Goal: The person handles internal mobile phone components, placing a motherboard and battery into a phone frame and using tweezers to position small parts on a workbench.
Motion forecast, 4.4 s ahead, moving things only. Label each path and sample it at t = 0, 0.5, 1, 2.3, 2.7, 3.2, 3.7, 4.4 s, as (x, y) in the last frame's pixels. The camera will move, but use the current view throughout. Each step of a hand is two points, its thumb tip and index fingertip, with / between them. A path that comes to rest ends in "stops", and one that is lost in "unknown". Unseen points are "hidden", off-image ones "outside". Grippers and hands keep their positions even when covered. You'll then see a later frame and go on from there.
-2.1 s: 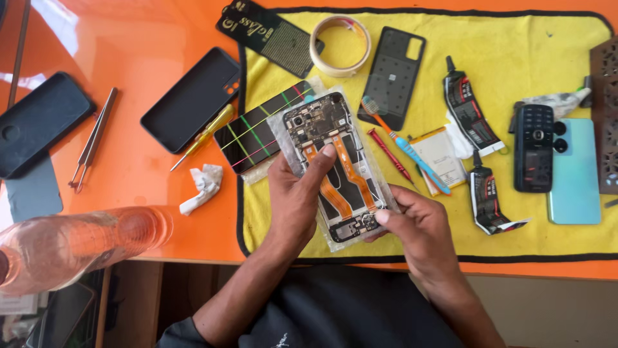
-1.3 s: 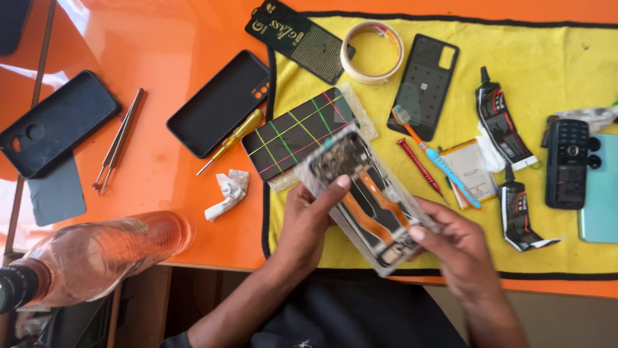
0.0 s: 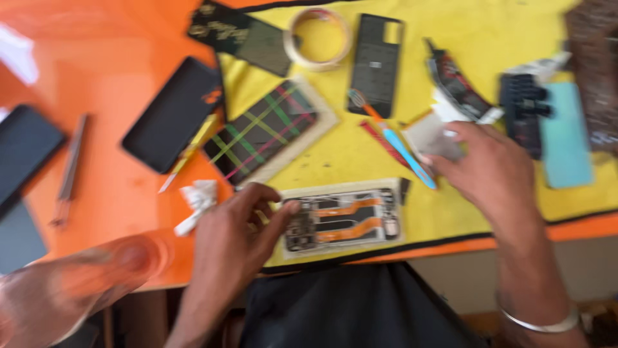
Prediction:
silver phone battery with yellow edges: (433, 141) (460, 147) (512, 123) (344, 220) (343, 221) (338, 222) stops
left hand: (295, 207)/(271, 205) (275, 230)/(266, 210) (283, 232)/(276, 208) (291, 232)/(291, 205) (292, 233)/(291, 206) (309, 251)/(292, 204) (308, 251)/(291, 205) (305, 257)/(287, 217)
right hand: (424, 160)/(450, 125) (454, 152)/(472, 141) (518, 152)/(514, 150) (360, 235)/(339, 222) (355, 240)/(335, 218) (347, 242)/(331, 219) (350, 238)/(345, 210) (309, 210)/(299, 201)

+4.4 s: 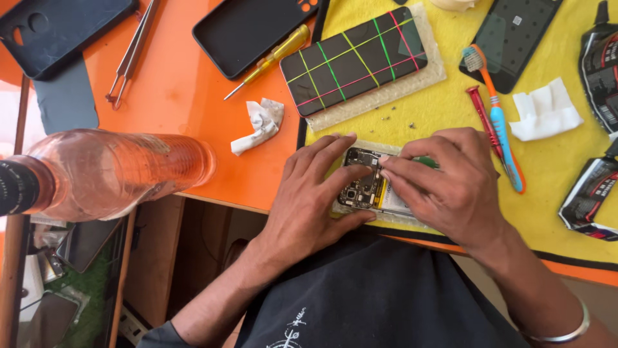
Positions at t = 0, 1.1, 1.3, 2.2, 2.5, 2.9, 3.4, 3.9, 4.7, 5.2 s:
left hand: (370, 216)/(367, 169) (365, 215)/(362, 160) (368, 218)/(363, 161) (366, 220)/(368, 162) (368, 221)/(368, 162) (369, 222)/(378, 173) (367, 220)/(375, 167) (368, 215)/(373, 167) (367, 216)/(369, 161) (368, 218)/(379, 165)
right hand: (390, 169)/(387, 156) (400, 182)/(383, 166) (400, 185)/(385, 168) (384, 162)/(395, 146) (382, 167)/(390, 151) (386, 164)/(391, 149) (468, 167)/(474, 156) (466, 178)/(472, 165) (395, 173)/(390, 161) (408, 178)/(389, 165)

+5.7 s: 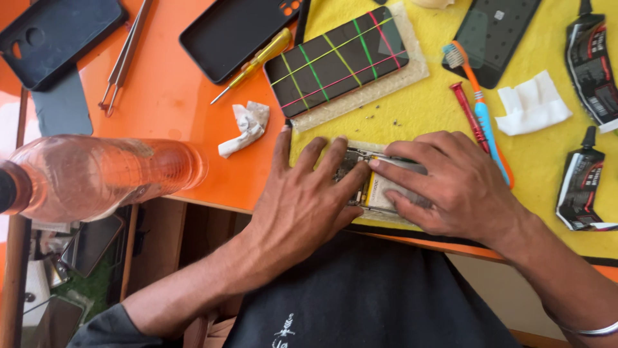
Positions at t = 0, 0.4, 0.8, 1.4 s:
left hand: (362, 212)/(367, 161) (368, 225)/(363, 160) (364, 230)/(362, 167) (378, 223)/(369, 160)
right hand: (389, 191)/(376, 161) (389, 193)/(380, 166) (409, 201)/(409, 169) (469, 226)/(481, 210)

